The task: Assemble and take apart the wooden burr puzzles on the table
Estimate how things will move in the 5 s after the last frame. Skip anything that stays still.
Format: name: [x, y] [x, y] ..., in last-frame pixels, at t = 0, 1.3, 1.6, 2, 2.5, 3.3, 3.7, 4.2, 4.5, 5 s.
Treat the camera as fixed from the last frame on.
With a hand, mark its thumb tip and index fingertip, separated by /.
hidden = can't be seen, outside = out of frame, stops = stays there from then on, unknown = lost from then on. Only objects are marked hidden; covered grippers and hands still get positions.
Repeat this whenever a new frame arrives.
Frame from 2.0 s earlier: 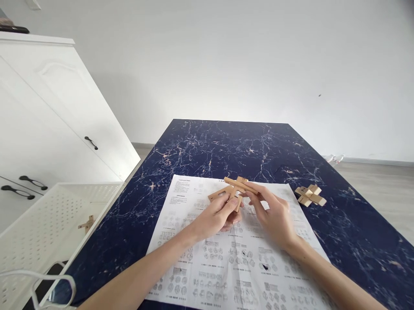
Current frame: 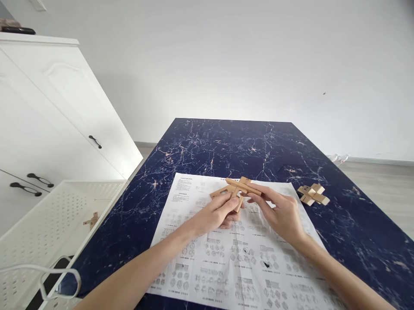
flat wooden cross puzzle: [237, 190] [237, 190] [238, 191] [237, 189] [239, 191] [245, 195] [240, 204] [236, 210] stops
flat notched wooden slat: [244, 187] [242, 188] [243, 189] [243, 187] [243, 187] [247, 188] [243, 197] [243, 203] stops
left hand: [245, 198]/[241, 212] [245, 196]/[244, 208] [246, 198]/[245, 212] [246, 197]/[245, 211] [247, 199]/[245, 213] [229, 184]/[226, 193] [235, 187]/[235, 182] [237, 187]/[235, 203] [238, 188]/[240, 205] [239, 191]/[237, 206]
right hand: [251, 195]/[247, 186] [249, 194]/[245, 188] [249, 195]/[247, 189] [250, 192]/[247, 188] [249, 194]/[247, 189] [252, 193]/[251, 187] [247, 201]/[244, 196] [244, 207]/[238, 200] stops

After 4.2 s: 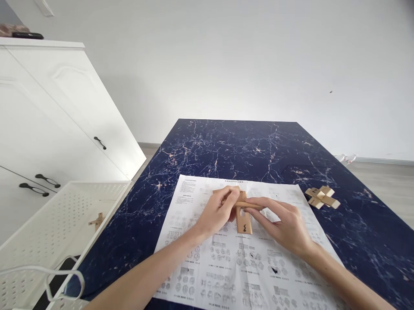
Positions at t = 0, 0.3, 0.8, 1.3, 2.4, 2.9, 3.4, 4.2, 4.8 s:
flat wooden cross puzzle: [243, 213] [242, 214] [243, 216] [241, 211] [226, 192] [228, 195] [229, 196] [234, 212] [236, 216]
flat notched wooden slat: [249, 205] [249, 206] [250, 208] [248, 203] [242, 200] [271, 192] [264, 188] [250, 196] [245, 204]
left hand: [243, 189]/[241, 205] [244, 190]/[246, 207] [246, 193]/[243, 209] [242, 189]/[234, 204] [223, 175]/[219, 190] [226, 177]/[221, 192] [229, 178]/[224, 192] [237, 185]/[233, 200] [238, 188]/[234, 203]
right hand: [251, 210]/[244, 202] [249, 211]/[244, 204] [250, 212]/[244, 205] [251, 209]/[250, 199] [242, 202]/[239, 203] [271, 177]/[266, 189] [264, 186]/[265, 201] [261, 197]/[248, 198] [252, 206]/[240, 196]

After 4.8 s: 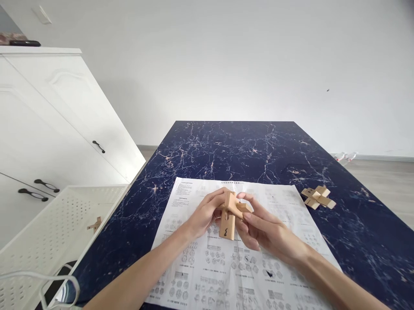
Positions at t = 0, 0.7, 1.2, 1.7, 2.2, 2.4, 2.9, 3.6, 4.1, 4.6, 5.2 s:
flat wooden cross puzzle: [228, 220] [227, 225] [230, 225] [227, 224] [233, 214] [253, 206] [353, 229] [346, 227] stops
flat notched wooden slat: [236, 208] [232, 213] [231, 214] [226, 221] [229, 211] [259, 209] [361, 240] [361, 234] stops
six-piece wooden burr puzzle: [318, 197] [318, 197] [318, 197] [318, 197] [318, 197] [318, 197] [318, 197] [318, 197] [319, 198] [307, 193] [216, 209]
left hand: [230, 192]/[227, 206] [233, 193]/[226, 209] [232, 194]/[233, 208] [231, 197]/[231, 209] [224, 185]/[235, 195] [215, 178]/[223, 181] [219, 182]/[224, 186] [187, 188]/[187, 192] [190, 189]/[191, 192] [190, 193]/[192, 196] [218, 237]/[212, 192]
right hand: [244, 210]/[234, 200] [239, 217]/[237, 223] [237, 216]/[238, 228] [238, 222]/[235, 232] [245, 210]/[247, 229] [267, 208]/[280, 238] [361, 241]/[369, 265] [351, 248]/[344, 274] [317, 201]/[312, 190] [310, 189]/[303, 188] [225, 211]/[221, 207]

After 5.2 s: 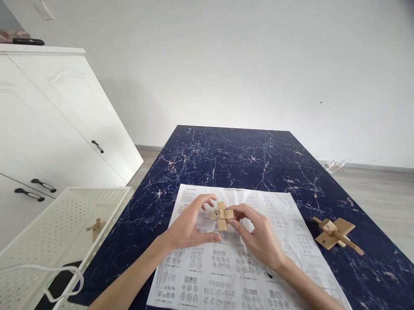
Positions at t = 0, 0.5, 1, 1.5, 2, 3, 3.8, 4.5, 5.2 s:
six-piece wooden burr puzzle: [221, 215] [219, 218] [218, 221] [220, 222] [219, 221] [221, 220] [221, 220] [221, 220] [224, 225]
left hand: [223, 242]/[218, 199] [225, 238]/[222, 208] [225, 242]/[220, 209] [226, 244]/[222, 210] [227, 241]/[226, 210] [226, 241]/[227, 205] [224, 239]/[226, 208] [227, 239]/[228, 209] [228, 247]/[230, 214]
right hand: [230, 217]/[226, 213] [228, 223]/[225, 217] [229, 225]/[224, 220] [230, 226]/[227, 223] [232, 228]/[227, 219] [229, 226]/[227, 226] [230, 226]/[227, 225] [231, 226]/[229, 229] [230, 230]/[241, 243]

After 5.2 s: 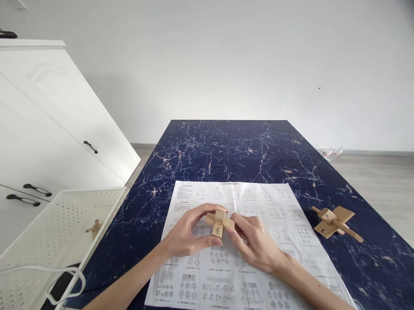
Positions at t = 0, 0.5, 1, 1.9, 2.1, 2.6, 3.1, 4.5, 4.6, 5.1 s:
left hand: [223, 245]/[226, 210] [223, 244]/[226, 211] [222, 239]/[225, 209] [224, 238]/[229, 213] [224, 236]/[228, 213] [226, 239]/[231, 212] [225, 239]/[229, 210] [223, 240]/[223, 203] [223, 238]/[221, 202] [223, 247]/[222, 210]
right hand: [226, 227]/[238, 239] [225, 227]/[235, 239] [225, 226]/[232, 236] [225, 227]/[232, 237] [225, 225]/[231, 235] [227, 225]/[235, 235] [226, 224]/[234, 234] [227, 224]/[234, 234] [226, 223]/[232, 233] [220, 234]/[230, 245]

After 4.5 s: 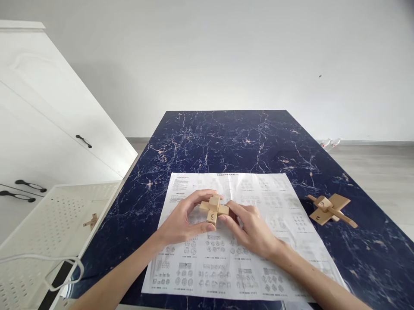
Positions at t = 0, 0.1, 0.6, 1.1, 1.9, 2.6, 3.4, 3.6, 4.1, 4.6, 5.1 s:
six-piece wooden burr puzzle: [214, 208] [213, 207] [212, 216] [213, 215] [210, 200] [215, 209] [213, 207] [214, 208] [216, 214] [216, 218] [213, 217]
left hand: [217, 229]/[217, 193] [217, 227]/[216, 192] [216, 237]/[217, 201] [218, 235]/[218, 199] [213, 219]/[209, 189] [224, 233]/[217, 192] [225, 232]/[217, 191] [225, 231]/[217, 192] [225, 238]/[222, 196] [225, 241]/[226, 209] [217, 224]/[219, 224]
right hand: [221, 214]/[229, 224] [220, 214]/[227, 223] [214, 224]/[224, 234] [216, 224]/[225, 234] [219, 217]/[217, 204] [222, 210]/[220, 207] [220, 212]/[220, 205] [220, 214]/[218, 211] [223, 217]/[222, 216] [222, 222]/[227, 227] [222, 221]/[219, 218]

